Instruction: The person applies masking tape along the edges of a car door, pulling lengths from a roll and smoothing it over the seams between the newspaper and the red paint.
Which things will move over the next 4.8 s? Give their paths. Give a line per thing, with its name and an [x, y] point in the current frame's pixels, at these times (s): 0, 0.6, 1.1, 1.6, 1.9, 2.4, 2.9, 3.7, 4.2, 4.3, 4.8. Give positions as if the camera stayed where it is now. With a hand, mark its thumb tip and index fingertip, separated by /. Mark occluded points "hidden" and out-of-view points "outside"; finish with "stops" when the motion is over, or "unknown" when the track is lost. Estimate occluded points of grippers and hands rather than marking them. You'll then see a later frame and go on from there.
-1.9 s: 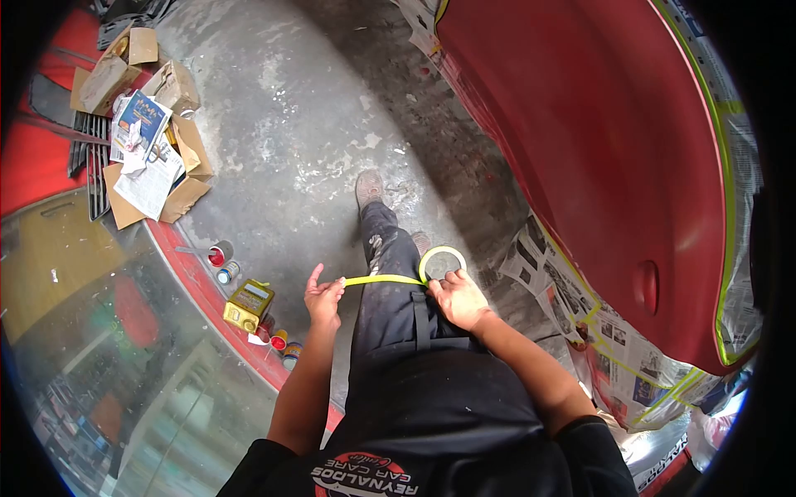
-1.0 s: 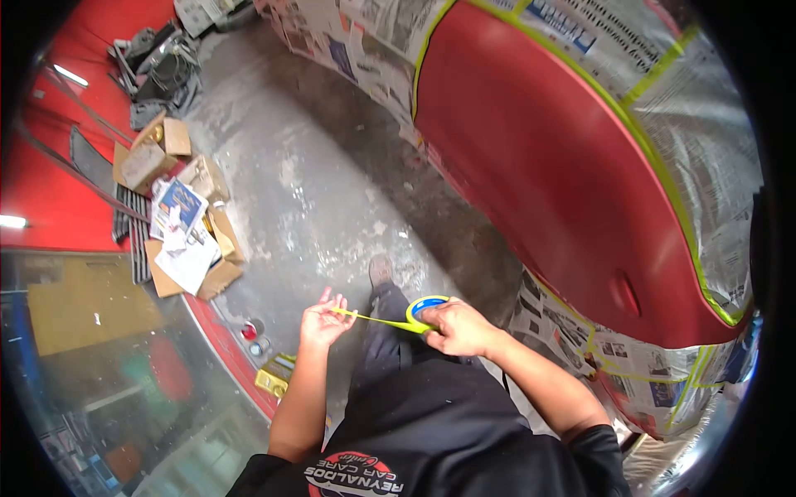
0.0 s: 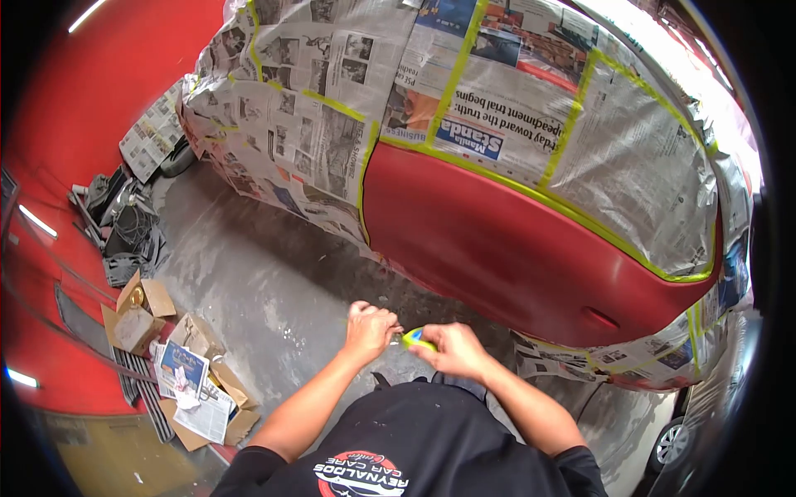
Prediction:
roll of yellow-green masking tape: [419, 339] [503, 182] [429, 184] [419, 144] [418, 137] [447, 163] [443, 147] [443, 146] [441, 147] [442, 148] hidden
strip of yellow-green masking tape: hidden [409, 227] [390, 173] [379, 146] [381, 141] [397, 167] [396, 142] stops
left hand: [394, 330]/[387, 326] [403, 212]/[396, 193] [385, 162]/[381, 153] [371, 143]/[370, 142] [369, 137]/[362, 131] [378, 165]/[371, 164] [381, 138]/[371, 140] stops
right hand: [415, 348]/[425, 345] [467, 203]/[476, 166] [399, 189]/[405, 188] [393, 153]/[401, 151] [394, 149]/[401, 145] [415, 174]/[426, 167] [411, 148]/[425, 151] [416, 147]/[422, 149] stops

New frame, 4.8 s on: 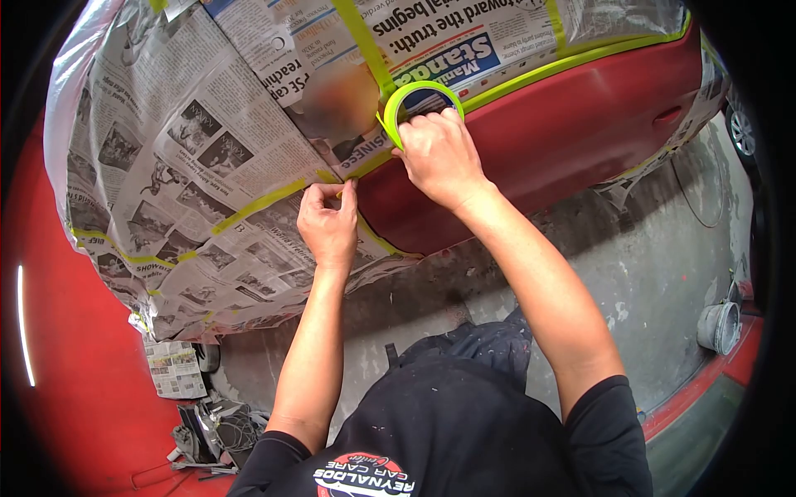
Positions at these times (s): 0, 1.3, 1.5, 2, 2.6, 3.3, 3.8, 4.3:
roll of yellow-green masking tape: hidden [428, 120] [439, 143] [437, 117] [432, 113] [477, 99] [432, 126] [396, 138]
strip of yellow-green masking tape: [372, 165] [376, 163] [379, 171] [381, 159] [385, 154] [387, 154] [367, 169] [356, 185]
left hand: [351, 182]/[340, 195] [355, 177]/[333, 194] [352, 178]/[333, 193] [357, 177]/[337, 195] [378, 164]/[354, 180] [347, 187]/[334, 206] [339, 200]/[333, 205] [356, 197]/[350, 201]

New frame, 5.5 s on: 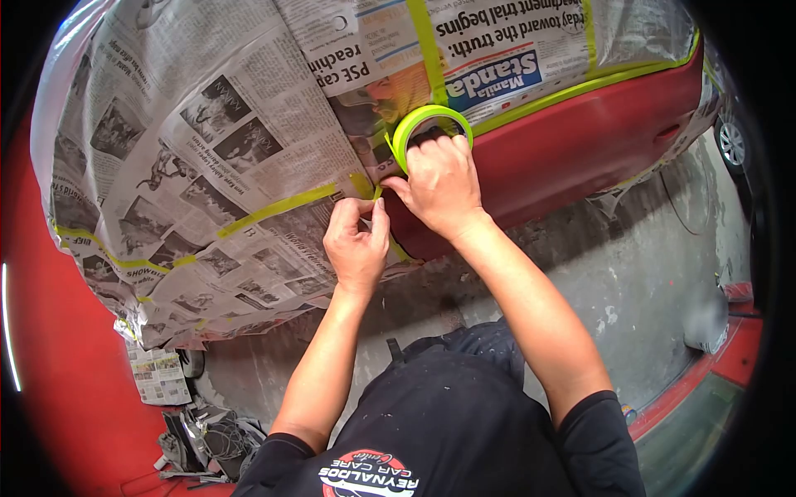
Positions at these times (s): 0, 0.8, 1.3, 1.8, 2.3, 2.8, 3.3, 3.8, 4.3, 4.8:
roll of yellow-green masking tape: [433, 139] [428, 145] [501, 227] [545, 308] [584, 371] [635, 327] [613, 379] [648, 340] [684, 278] [697, 228]
strip of yellow-green masking tape: [378, 191] [371, 194] [411, 165] stops
left hand: [379, 202]/[372, 208] [378, 207]/[365, 202] [374, 194]/[363, 204] [377, 186]/[362, 207] [366, 188]/[350, 216] [336, 192]/[342, 212] [362, 210]/[366, 218] [560, 295]/[556, 299] [659, 249]/[649, 250] [618, 295]/[603, 307]
right hand: [391, 183]/[412, 166] [385, 190]/[410, 174] [462, 246]/[480, 241] [519, 317]/[531, 317] [562, 371]/[573, 374] [616, 328]/[624, 332] [599, 376]/[603, 382] [646, 336]/[644, 345] [685, 271]/[682, 277] [697, 221]/[697, 224]

